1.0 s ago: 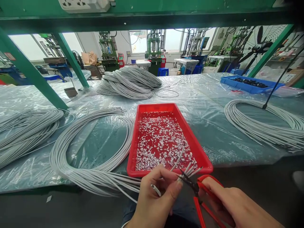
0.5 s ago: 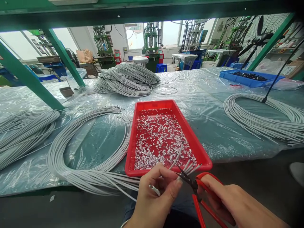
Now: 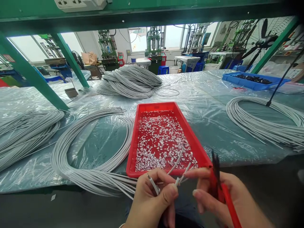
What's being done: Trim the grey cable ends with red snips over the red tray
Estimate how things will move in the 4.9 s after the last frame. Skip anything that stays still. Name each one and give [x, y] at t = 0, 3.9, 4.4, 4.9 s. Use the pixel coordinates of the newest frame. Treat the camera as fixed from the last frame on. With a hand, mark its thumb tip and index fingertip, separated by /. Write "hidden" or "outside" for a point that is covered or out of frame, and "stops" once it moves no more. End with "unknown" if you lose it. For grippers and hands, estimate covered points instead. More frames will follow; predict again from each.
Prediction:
red-handled snips: [220, 189] hidden hidden [189, 179]
grey cable: [176, 184] hidden hidden [158, 176]

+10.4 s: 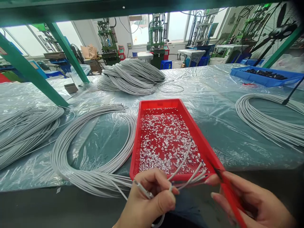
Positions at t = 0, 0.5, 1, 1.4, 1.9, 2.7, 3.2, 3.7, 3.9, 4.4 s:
red-handled snips: hidden [238, 208] [227, 191] [215, 182] [229, 196] [231, 209] [225, 188] [235, 204] [236, 207] [225, 203]
grey cable: [170, 190] [186, 191] [190, 193] [192, 196] [186, 189] [188, 192] [192, 192] [190, 186] [190, 188] [191, 191]
left hand: [179, 193]/[170, 194] [197, 193]/[181, 199] [200, 198]/[187, 202] [201, 207]/[201, 207] [194, 193]/[183, 193] [196, 196]/[185, 199] [198, 200]/[191, 201] [195, 190]/[186, 195] [196, 190]/[186, 195] [191, 192]/[188, 200]

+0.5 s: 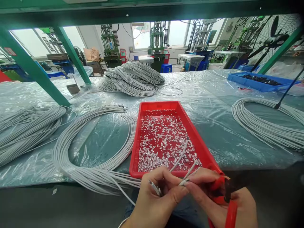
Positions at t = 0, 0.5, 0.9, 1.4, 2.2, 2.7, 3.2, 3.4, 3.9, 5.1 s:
red-handled snips: [227, 198] [218, 183] [208, 176] [220, 188] [220, 197] [216, 181] [225, 195] [225, 197] [216, 194] [225, 183]
grey cable: [181, 184] [185, 186] [187, 187] [182, 182] [184, 185] [187, 185] [186, 180] [186, 181] [187, 184] [185, 181]
left hand: [191, 185]/[177, 192] [194, 189]/[182, 194] [195, 196]/[194, 197] [188, 185]/[180, 187] [191, 188]/[181, 192] [192, 191]/[186, 193] [190, 183]/[182, 189] [191, 183]/[182, 189] [187, 186]/[183, 193] [188, 181]/[189, 185]
right hand: [184, 181]/[187, 185] [183, 177]/[187, 183] [185, 169]/[191, 187] [181, 177]/[187, 180] [186, 181]/[192, 189] [184, 176]/[189, 186] [186, 178]/[192, 179] [186, 180]/[193, 183] [191, 180]/[198, 187] [183, 179]/[190, 181]

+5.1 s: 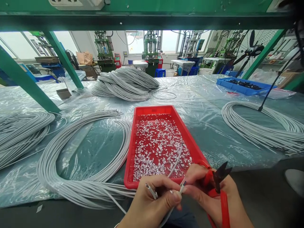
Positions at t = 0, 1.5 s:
red-handled snips: [219, 189] [205, 190]
left hand: [184, 190]/[185, 194] [176, 184]/[184, 179]
right hand: [178, 187]/[186, 189] [188, 180]/[194, 193]

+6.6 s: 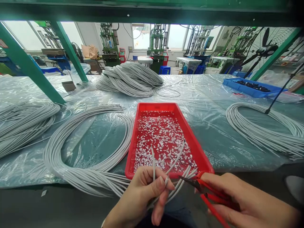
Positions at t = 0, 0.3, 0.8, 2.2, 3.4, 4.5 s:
red-handled snips: [207, 193] [198, 181] [197, 188] [197, 133] [194, 185] [190, 175]
grey cable: [165, 182] [176, 193] [178, 197] [165, 179] [170, 182] [165, 171]
left hand: [168, 177]/[175, 189] [181, 191]/[179, 200] [182, 197]/[175, 204] [167, 174]/[167, 176] [169, 175]/[168, 191] [161, 166]/[161, 175]
right hand: [204, 206]/[194, 190] [178, 188]/[180, 192] [184, 202]/[180, 196] [186, 135]/[187, 130] [168, 184]/[178, 174] [166, 172]/[166, 174]

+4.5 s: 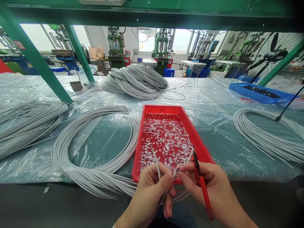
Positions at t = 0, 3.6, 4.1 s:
grey cable: [174, 176] [186, 201] [185, 198]
left hand: [171, 171]/[170, 181] [191, 197]/[191, 211] [192, 203]/[187, 207]

